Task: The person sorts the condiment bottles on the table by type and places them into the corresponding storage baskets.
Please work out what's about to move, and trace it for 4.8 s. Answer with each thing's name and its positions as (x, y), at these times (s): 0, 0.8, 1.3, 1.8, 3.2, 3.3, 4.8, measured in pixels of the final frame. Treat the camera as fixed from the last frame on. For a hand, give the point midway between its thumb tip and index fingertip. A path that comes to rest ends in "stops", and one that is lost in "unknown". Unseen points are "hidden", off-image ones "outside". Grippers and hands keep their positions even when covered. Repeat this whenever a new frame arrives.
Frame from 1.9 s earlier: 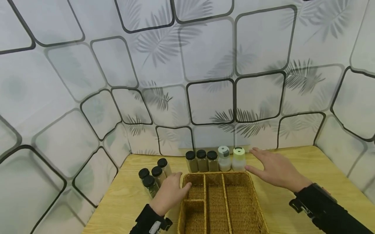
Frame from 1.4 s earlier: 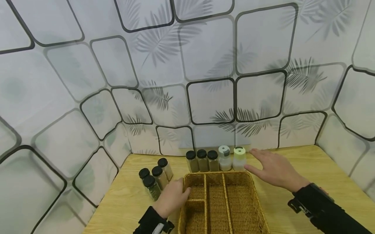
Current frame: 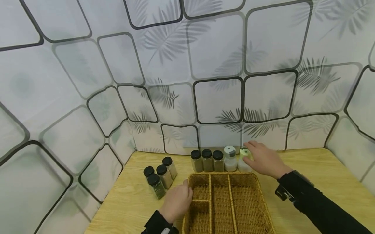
white shaker bottle with light green lid: (245, 160) (244, 161) (243, 161) (243, 161) (250, 156) (250, 156) (246, 175)
right hand: (243, 151) (240, 152) (240, 153) (241, 153) (248, 147) (248, 147) (242, 165)

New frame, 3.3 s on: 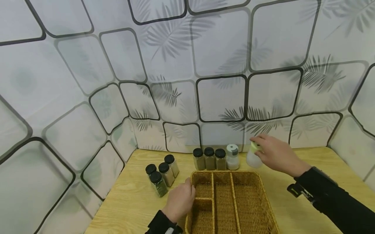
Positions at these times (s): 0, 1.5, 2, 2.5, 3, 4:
white shaker bottle with light green lid: (254, 155) (250, 174) (247, 182) (246, 188) stops
right hand: (251, 146) (246, 164) (242, 173) (240, 179) stops

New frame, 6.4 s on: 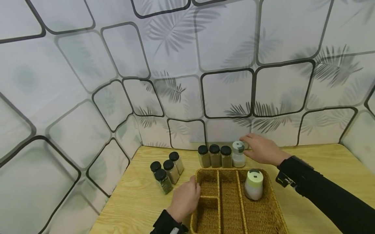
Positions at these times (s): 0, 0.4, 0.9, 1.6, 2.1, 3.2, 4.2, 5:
white shaker bottle with pale blue lid: (238, 154) (239, 154) (238, 154) (238, 155) (238, 155) (242, 157) (250, 151) (257, 145)
right hand: (240, 146) (239, 146) (237, 147) (235, 148) (235, 148) (238, 150) (247, 142) (255, 136)

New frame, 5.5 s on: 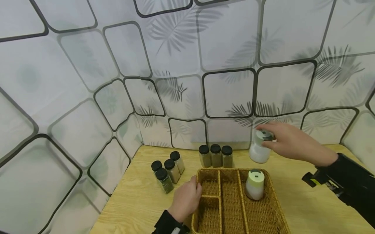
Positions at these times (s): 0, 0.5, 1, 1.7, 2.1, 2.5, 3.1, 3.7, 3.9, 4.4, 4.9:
white shaker bottle with pale blue lid: (261, 146) (263, 151) (263, 157) (261, 174) (261, 179) (260, 183) (261, 192) (261, 199) (260, 200) (261, 203) (261, 206)
right hand: (258, 136) (259, 140) (259, 146) (256, 163) (256, 170) (256, 175) (256, 184) (256, 192) (256, 194) (256, 196) (257, 198)

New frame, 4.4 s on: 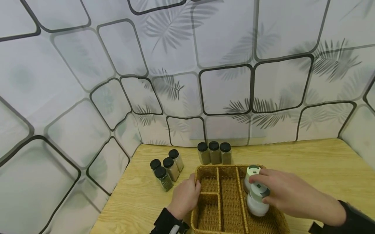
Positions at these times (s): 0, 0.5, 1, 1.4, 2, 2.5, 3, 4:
right hand: (254, 193) (255, 194) (253, 197) (253, 196) (252, 199) (251, 198) (251, 198) (238, 165)

